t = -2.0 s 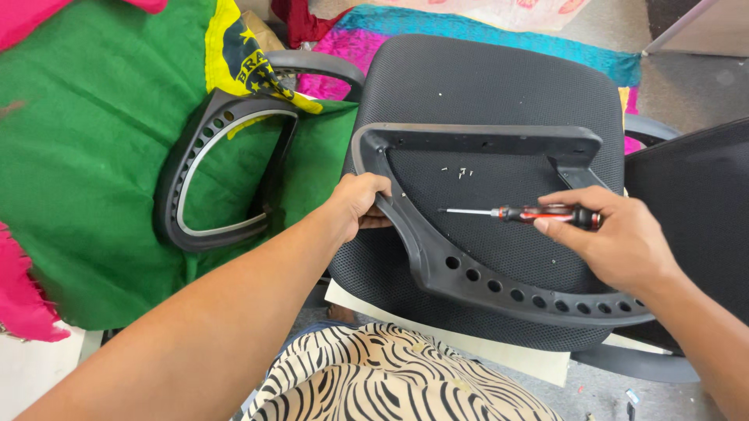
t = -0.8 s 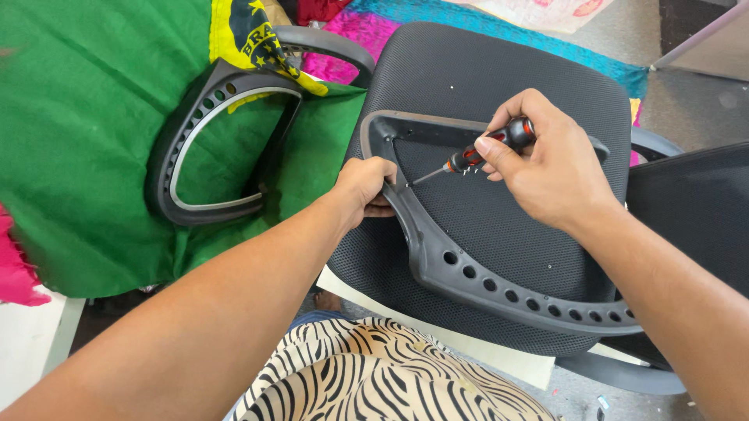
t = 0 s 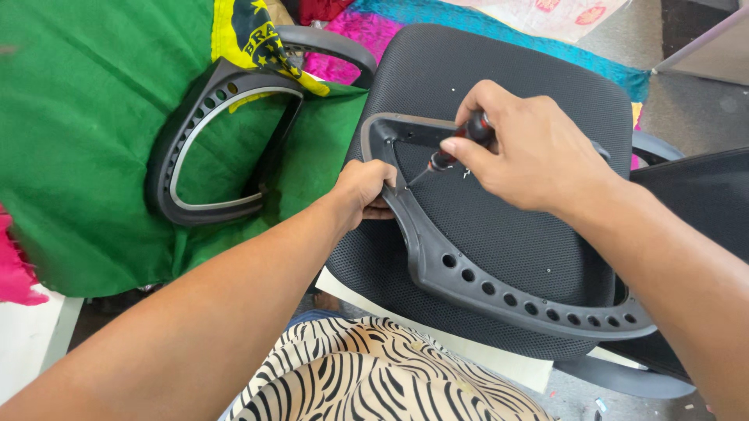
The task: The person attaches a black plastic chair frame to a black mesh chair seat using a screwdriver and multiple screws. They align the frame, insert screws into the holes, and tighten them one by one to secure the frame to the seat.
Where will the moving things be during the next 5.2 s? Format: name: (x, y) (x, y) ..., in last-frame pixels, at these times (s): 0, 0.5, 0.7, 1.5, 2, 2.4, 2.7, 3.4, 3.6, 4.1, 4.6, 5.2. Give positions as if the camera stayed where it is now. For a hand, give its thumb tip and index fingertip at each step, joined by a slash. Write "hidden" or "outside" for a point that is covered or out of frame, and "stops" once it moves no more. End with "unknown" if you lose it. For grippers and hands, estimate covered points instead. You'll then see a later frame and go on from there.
red and black screwdriver: (453, 150) (439, 141) (431, 135) (442, 130) (437, 136) (446, 137) (447, 138) (445, 141) (443, 134) (443, 140) stops
right hand: (453, 142)/(475, 121) (428, 135)/(461, 113) (428, 139)/(445, 107) (425, 142)/(451, 107) (433, 141)/(442, 88) (445, 139)/(459, 104) (442, 143)/(459, 119) (437, 137)/(476, 123) (432, 141)/(452, 95) (441, 148)/(462, 113) (447, 154)/(461, 121) (442, 159)/(452, 127)

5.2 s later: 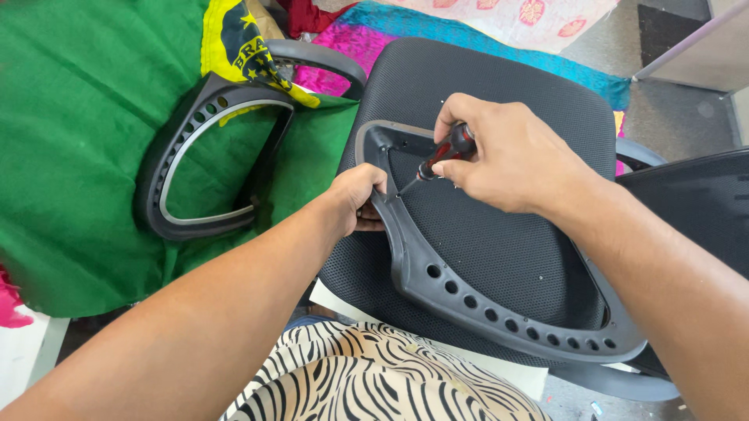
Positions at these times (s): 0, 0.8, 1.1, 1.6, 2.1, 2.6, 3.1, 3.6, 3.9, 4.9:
red and black screwdriver: (440, 157) (439, 155) (458, 161) (439, 158) (434, 148) (440, 148) (434, 144) (449, 146) (433, 154) (443, 157)
right hand: (440, 170)/(449, 138) (435, 120)/(465, 124) (460, 163)/(483, 149) (437, 167)/(458, 144) (428, 150)/(447, 125) (441, 157)/(452, 125) (436, 153)/(435, 116) (442, 144)/(466, 110) (430, 154)/(445, 136) (431, 155)/(464, 128)

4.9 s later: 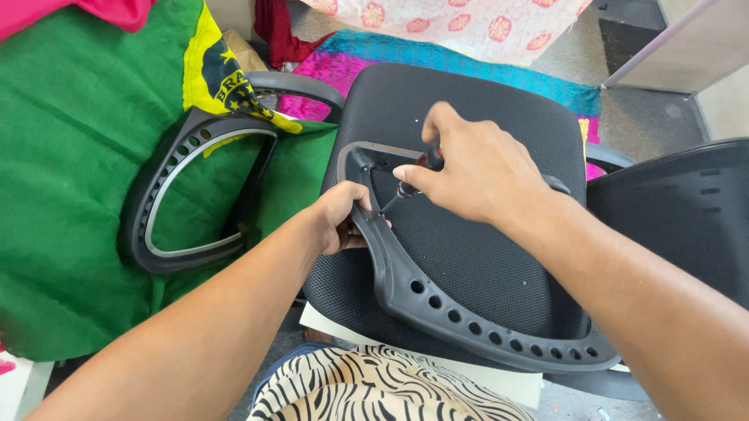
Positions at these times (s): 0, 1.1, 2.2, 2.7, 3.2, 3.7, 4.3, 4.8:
red and black screwdriver: (415, 175) (425, 173) (410, 174) (406, 168) (419, 171) (517, 177) (519, 226) (481, 247)
left hand: (365, 207)/(377, 211) (368, 205)/(380, 209) (370, 204)/(383, 212) (367, 210)/(382, 216) (367, 209)/(380, 213) (377, 199)/(389, 211) (381, 200)/(380, 211) (391, 187)/(393, 207)
right hand: (403, 174)/(433, 146) (422, 182)/(433, 159) (419, 185)/(405, 164) (410, 169)/(412, 150) (409, 165)/(440, 158) (522, 192)/(536, 172) (512, 238)/(531, 224) (453, 193)/(453, 185)

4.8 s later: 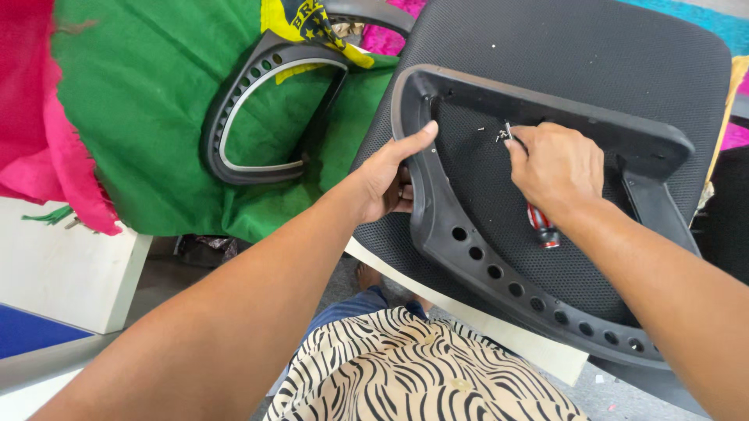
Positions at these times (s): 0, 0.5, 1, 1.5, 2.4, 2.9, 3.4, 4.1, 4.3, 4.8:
black plastic armrest frame: (448, 225) (443, 219) (444, 219) stops
red and black screwdriver: (532, 208) (556, 173) stops
left hand: (433, 125)/(437, 152) (439, 157)/(421, 151) (438, 155)/(422, 147) (439, 151)/(425, 150) (440, 143)/(442, 164) (432, 148)/(423, 148) (434, 150)/(424, 149) (440, 150)/(431, 155) stops
right hand: (511, 143)/(513, 134) (509, 146)/(516, 142) (493, 140)/(497, 141) (480, 205)/(480, 199) (473, 220)/(474, 217) (475, 223)/(474, 217) stops

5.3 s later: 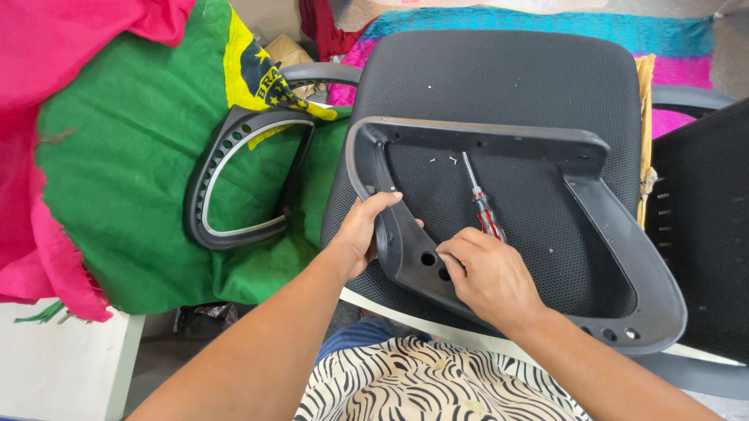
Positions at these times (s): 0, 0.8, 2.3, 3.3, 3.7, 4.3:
left hand: (396, 193)/(392, 195) (396, 201)/(397, 199) (394, 205)/(411, 209) (408, 219)/(419, 227) (398, 211)/(418, 226) (398, 206)/(414, 224)
right hand: (446, 259)/(443, 253) (441, 255)/(445, 253) (443, 241)/(438, 259) (436, 245)/(435, 246) (438, 252)/(443, 256) (435, 247)/(434, 253)

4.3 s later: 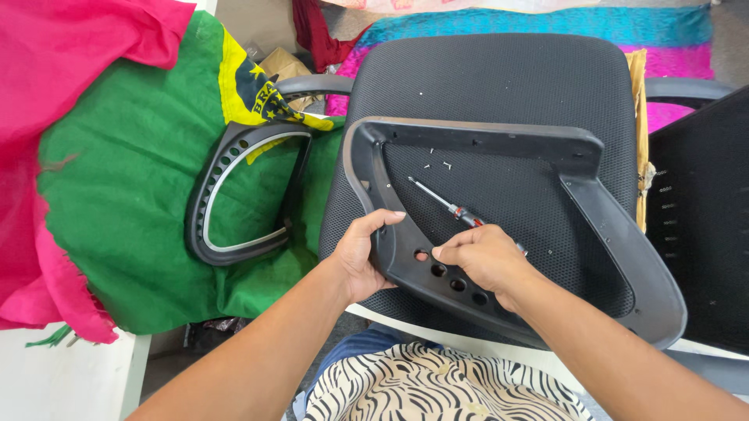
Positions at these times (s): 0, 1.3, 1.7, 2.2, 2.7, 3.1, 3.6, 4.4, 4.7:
red and black screwdriver: (468, 218) (552, 159) (491, 195) (474, 202) (468, 206) (466, 205) (469, 207) (471, 199) (434, 196)
right hand: (437, 252)/(437, 258) (558, 155)/(570, 137) (497, 181)/(513, 158) (475, 194)/(489, 171) (468, 200)/(481, 174) (465, 201)/(479, 176) (468, 202)/(485, 177) (463, 193)/(483, 166) (419, 197)/(415, 152)

